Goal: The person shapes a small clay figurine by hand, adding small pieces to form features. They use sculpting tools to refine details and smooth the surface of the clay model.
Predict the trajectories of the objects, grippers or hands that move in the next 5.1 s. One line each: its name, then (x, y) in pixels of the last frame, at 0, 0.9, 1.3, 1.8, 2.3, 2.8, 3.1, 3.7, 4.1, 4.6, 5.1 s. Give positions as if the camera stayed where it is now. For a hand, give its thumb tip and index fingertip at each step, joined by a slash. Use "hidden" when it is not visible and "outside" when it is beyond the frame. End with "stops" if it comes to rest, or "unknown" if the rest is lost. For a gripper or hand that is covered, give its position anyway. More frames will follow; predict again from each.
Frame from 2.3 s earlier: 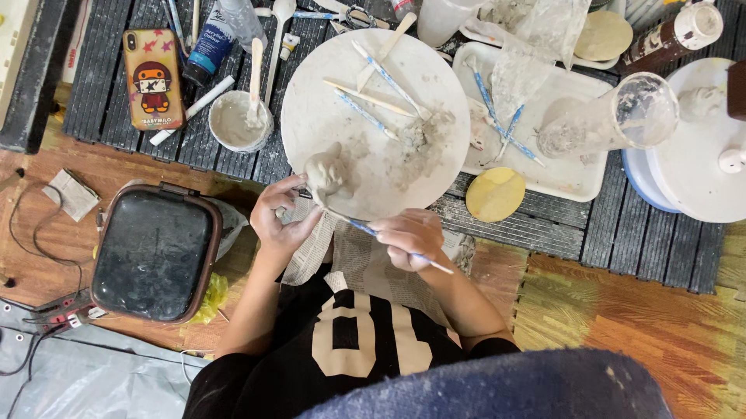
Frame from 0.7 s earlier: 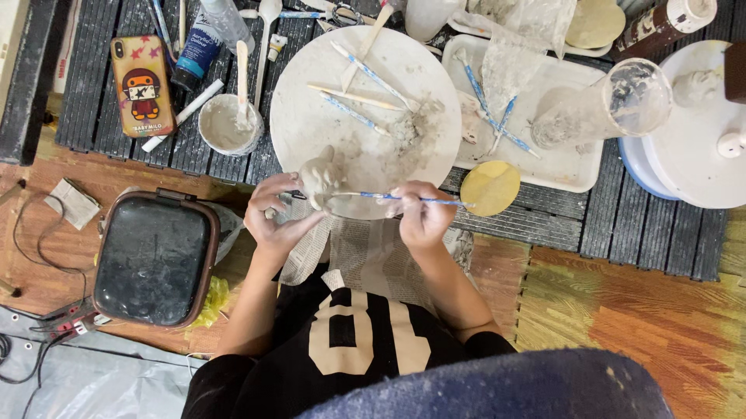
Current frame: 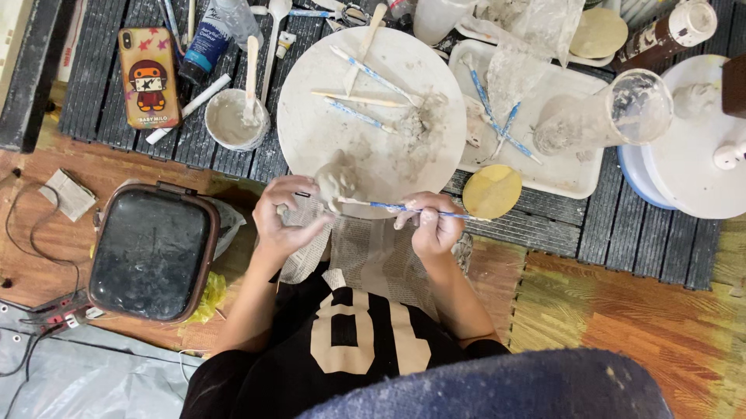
blue-handled sculpting brush: (410, 209) (405, 240) (499, 210) (501, 249) (510, 240) (518, 228) (525, 224) (444, 222) (431, 212) (439, 202) (341, 143)
small grey clay figurine: (337, 182) (337, 187) (379, 200) (414, 198) (436, 191) (437, 193) (430, 195) (334, 188) (304, 164) (292, 107) (289, 93)
left hand: (334, 215)/(296, 204) (348, 210)/(307, 205) (382, 220)/(351, 212) (407, 218)/(382, 205) (425, 211)/(400, 194) (422, 217)/(397, 194) (414, 220)/(387, 187) (327, 215)/(278, 200) (308, 191)/(266, 179) (308, 175)/(271, 167) (319, 179)/(284, 158)
right hand: (426, 207)/(413, 204) (405, 240)/(396, 229) (530, 210)/(508, 203) (505, 245)/(511, 238) (522, 241)/(530, 233) (534, 228)/(543, 221) (547, 228)/(551, 219) (434, 216)/(448, 215) (416, 207)/(428, 209) (429, 195)/(446, 196) (336, 142)/(336, 133)

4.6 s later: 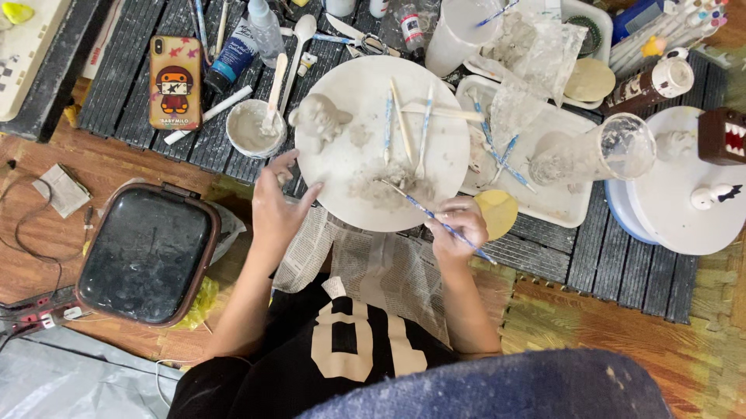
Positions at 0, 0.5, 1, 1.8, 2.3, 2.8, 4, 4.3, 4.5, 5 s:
blue-handled sculpting brush: (438, 221) (357, 156) (366, 131) (361, 124) (354, 104) (372, 86) (399, 83) (398, 82) (401, 84) (403, 85)
small grey clay figurine: (319, 119) (320, 106) (315, 104) (315, 104) (317, 95) (320, 95) (318, 106) stops
left hand: (319, 186)/(286, 175) (329, 191)/(301, 167) (329, 191)/(300, 177) (316, 154)/(281, 144) (331, 130)/(300, 120) (330, 131)/(301, 123) (289, 117)/(267, 111) (292, 129)/(282, 119) (296, 128)/(281, 104) (291, 128)/(282, 114)
right hand: (429, 214)/(445, 216) (352, 155)/(354, 146) (359, 131)/(364, 123) (347, 119)/(353, 113) (345, 101)/(352, 96) (359, 84)/(367, 81) (399, 85)/(406, 78) stops

